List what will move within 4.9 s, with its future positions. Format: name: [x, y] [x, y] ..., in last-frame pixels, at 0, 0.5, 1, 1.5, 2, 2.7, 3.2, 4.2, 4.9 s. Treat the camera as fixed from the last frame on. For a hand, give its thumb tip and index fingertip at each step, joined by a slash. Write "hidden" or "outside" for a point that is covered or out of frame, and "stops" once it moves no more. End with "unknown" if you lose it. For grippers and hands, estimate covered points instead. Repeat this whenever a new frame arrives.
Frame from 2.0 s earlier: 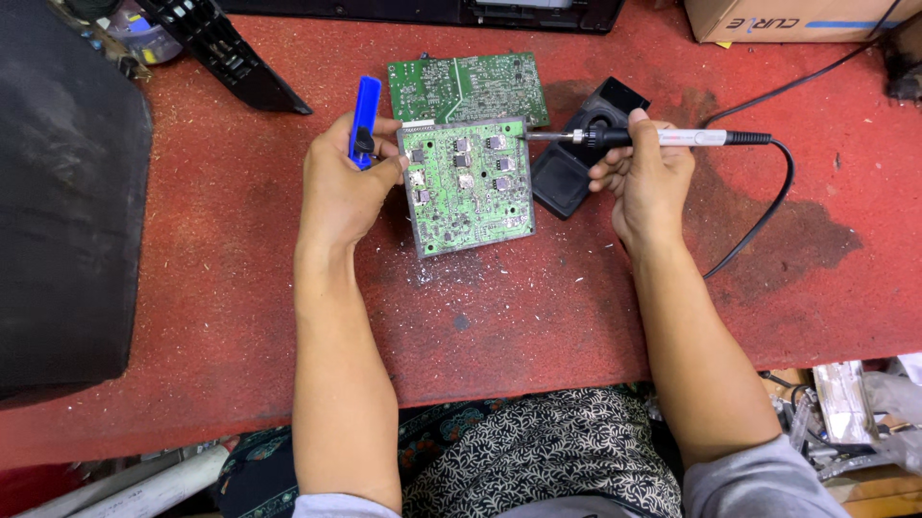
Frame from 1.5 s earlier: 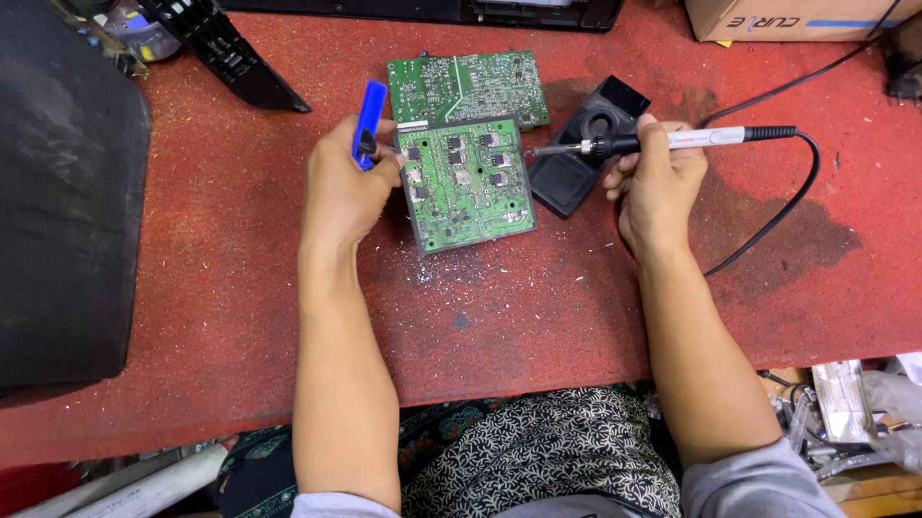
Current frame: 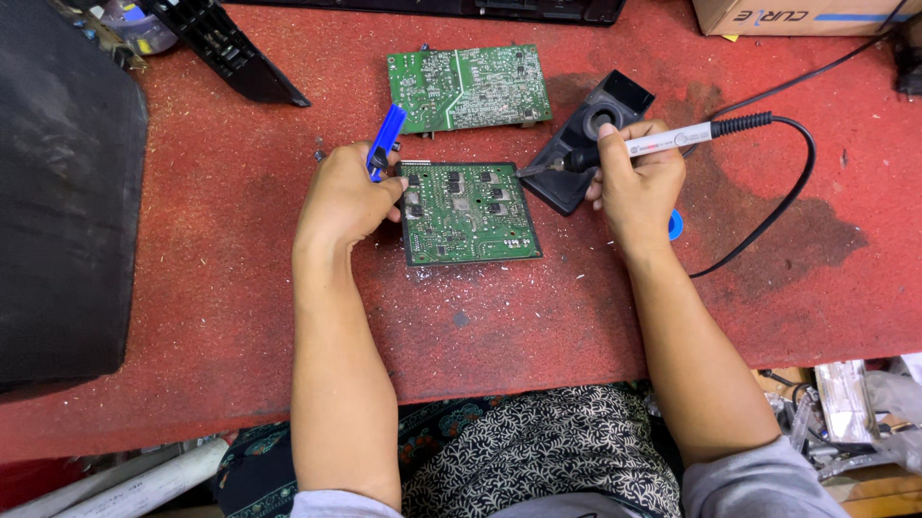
blue and silver desoldering pump: [380, 155] [382, 159] [347, 131] [376, 63] [380, 95] [412, 98] [419, 114] [396, 100] [402, 101]
white-handled soldering iron: [637, 147] [630, 153] [616, 147] [602, 133] [620, 136] [624, 138] [616, 130] [594, 125] [597, 125]
left hand: [398, 187]/[398, 170] [397, 191]/[397, 174] [382, 116]/[365, 131] [320, 2]/[370, 25] [334, 54]/[373, 38] [389, 61]/[412, 46] [398, 75]/[412, 69] [375, 57]/[399, 55] [372, 60]/[402, 55]
right hand: [607, 131]/[611, 144] [599, 136]/[604, 150] [586, 130]/[595, 141] [570, 119]/[588, 139] [590, 123]/[604, 143] [593, 120]/[609, 146] [584, 116]/[590, 130] [562, 110]/[577, 130] [564, 110]/[578, 131]

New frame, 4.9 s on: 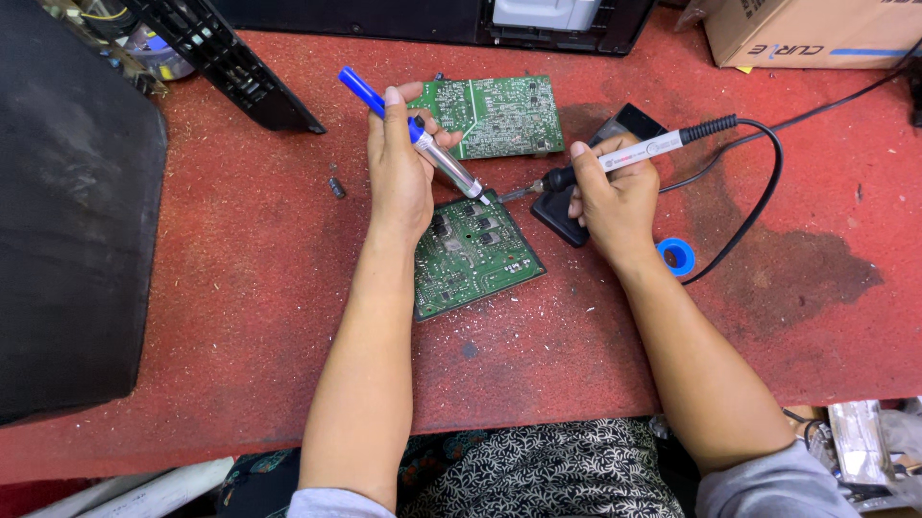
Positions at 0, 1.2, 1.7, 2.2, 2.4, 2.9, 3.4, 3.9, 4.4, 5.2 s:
blue and silver desoldering pump: [416, 134] [414, 136] [415, 136] [419, 135] [421, 134] [451, 128] [423, 137] [394, 135] [354, 151] [368, 128]
white-handled soldering iron: [609, 161] [612, 165] [613, 166] [614, 164] [613, 164] [651, 156] [642, 160] [625, 168] [623, 171] [611, 170]
left hand: [388, 95]/[417, 89] [385, 97]/[413, 90] [385, 97]/[415, 90] [422, 102]/[420, 89] [426, 104]/[422, 89] [466, 108]/[453, 78] [429, 112]/[405, 81] [393, 96]/[378, 81] [258, 126]/[406, 86] [344, 92]/[313, 49]
right hand: [576, 146]/[590, 166] [578, 149]/[591, 168] [581, 148]/[594, 167] [582, 148]/[595, 167] [583, 147]/[594, 167] [625, 135]/[635, 156] [613, 140]/[626, 159] [592, 151]/[605, 167] [587, 154]/[601, 170] [577, 153]/[590, 167]

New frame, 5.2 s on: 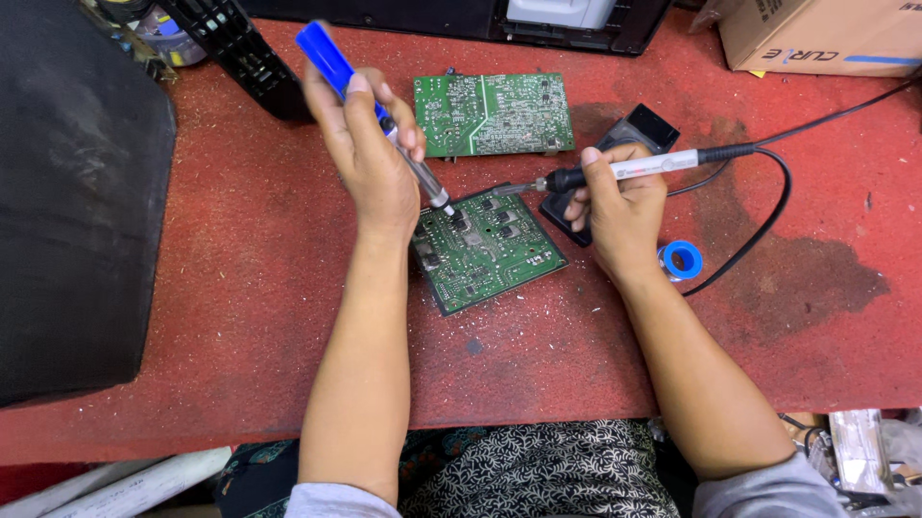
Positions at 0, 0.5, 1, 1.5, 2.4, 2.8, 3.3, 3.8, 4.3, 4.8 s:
blue and silver desoldering pump: [380, 119] [403, 117] [410, 120] [409, 121] [401, 123] [407, 123] [445, 116] [336, 138] [341, 133] [347, 119]
white-handled soldering iron: [622, 170] [596, 172] [594, 173] [589, 173] [594, 170] [599, 169] [652, 161] [640, 163] [634, 166] [631, 166]
left hand: [358, 82]/[327, 38] [393, 90]/[393, 57] [398, 93]/[404, 63] [400, 93]/[405, 66] [383, 89]/[392, 71] [390, 90]/[401, 69] [461, 106]/[437, 64] [244, 85]/[355, 132] [288, 77]/[319, 17] [332, 85]/[278, 30]
right hand: [588, 151]/[601, 165] [559, 160]/[572, 171] [555, 160]/[570, 173] [547, 160]/[561, 178] [554, 156]/[569, 175] [564, 154]/[577, 172] [630, 136]/[636, 160] [618, 141]/[624, 162] [613, 143]/[622, 164] [610, 143]/[619, 165]

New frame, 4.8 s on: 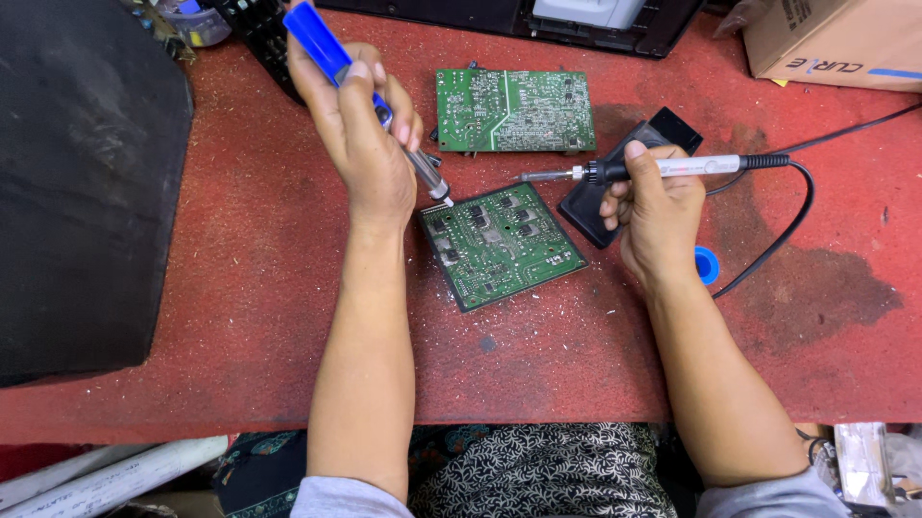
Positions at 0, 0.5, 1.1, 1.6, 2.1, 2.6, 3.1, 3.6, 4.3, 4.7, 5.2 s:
square green circuit board: [501, 245] [501, 245] [504, 243] [487, 213] stops
blue and silver desoldering pump: [375, 107] [406, 91] [481, 212] [474, 218] [396, 181] [399, 193] [401, 196] [402, 198] [412, 204] stops
white-handled soldering iron: [655, 168] [672, 165] [657, 175] [669, 173] [659, 178] [635, 191] [634, 198] [636, 198] [636, 195] [635, 197] [636, 202]
left hand: [363, 71]/[311, 12] [393, 56]/[387, 17] [497, 202]/[499, 158] [490, 206]/[483, 165] [398, 162]/[380, 117] [408, 182]/[400, 145] [408, 185]/[402, 146] [411, 187]/[406, 149] [406, 191]/[400, 153] stops
right hand: [636, 144]/[643, 167] [658, 146]/[665, 163] [623, 170]/[625, 180] [639, 163]/[643, 177] [622, 171]/[628, 182] [597, 190]/[603, 197] [595, 193]/[607, 202] [596, 194]/[602, 201] [600, 188]/[603, 198] [595, 193]/[601, 202] [586, 200]/[595, 208]

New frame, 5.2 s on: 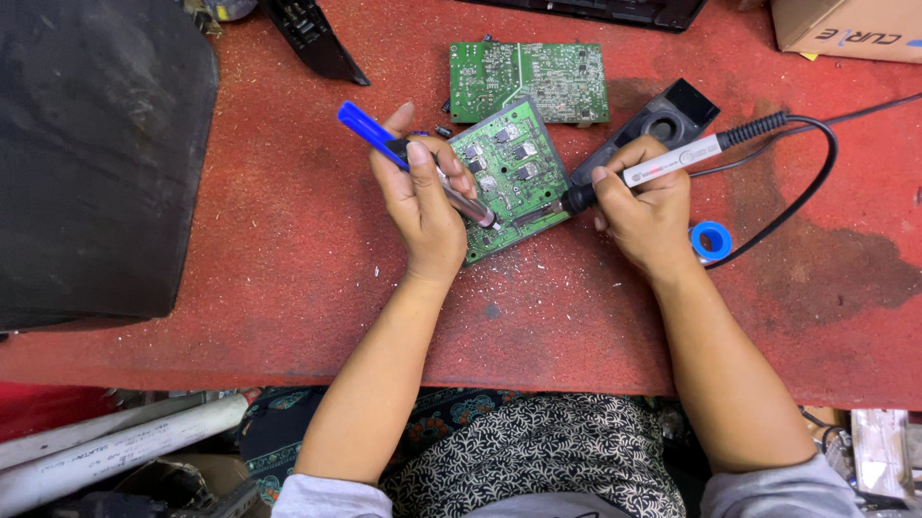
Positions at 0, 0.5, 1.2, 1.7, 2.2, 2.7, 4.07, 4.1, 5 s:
blue and silver desoldering pump: [419, 164] [418, 164] [419, 164] [420, 164] [424, 167] [444, 170] [397, 178] [397, 178] [368, 149]
white-handled soldering iron: [643, 171] [641, 161] [643, 161] [642, 161] [643, 161] [681, 149] [629, 150] [631, 147] [658, 202]
left hand: [413, 148]/[406, 112] [412, 148]/[405, 112] [413, 149]/[406, 113] [413, 151]/[406, 114] [420, 155]/[412, 117] [465, 161]/[431, 122] [423, 158]/[411, 150] [423, 158]/[410, 154] [381, 121]/[362, 105]
right hand: [593, 170]/[602, 177] [605, 158]/[608, 164] [606, 159]/[611, 166] [605, 159]/[610, 168] [606, 158]/[610, 168] [651, 135]/[655, 145] [630, 129]/[605, 150] [637, 126]/[611, 147] [616, 179]/[630, 186]

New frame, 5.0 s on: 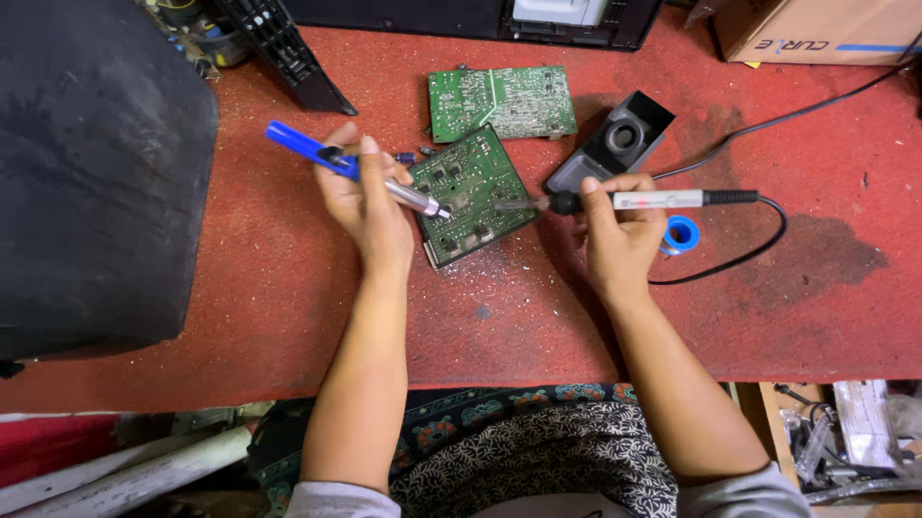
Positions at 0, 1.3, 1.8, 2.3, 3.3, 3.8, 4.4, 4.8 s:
blue and silver desoldering pump: [359, 170] [417, 179] [415, 178] [386, 177] [386, 143] [392, 148] [400, 149] [400, 150]
white-handled soldering iron: [625, 200] [608, 192] [603, 189] [599, 188] [595, 194] stops
left hand: [369, 144]/[351, 132] [432, 163]/[424, 143] [429, 163]/[421, 143] [388, 160]/[368, 132] [389, 123]/[383, 102] [394, 128]/[389, 105] [407, 132]/[399, 107] [406, 132]/[398, 107]
right hand: [586, 183]/[599, 188] [579, 178]/[587, 188] [578, 173]/[584, 182] [566, 177]/[575, 182] [562, 179]/[571, 185] [560, 179]/[569, 185] [566, 182]/[574, 188] [569, 181]/[577, 187]

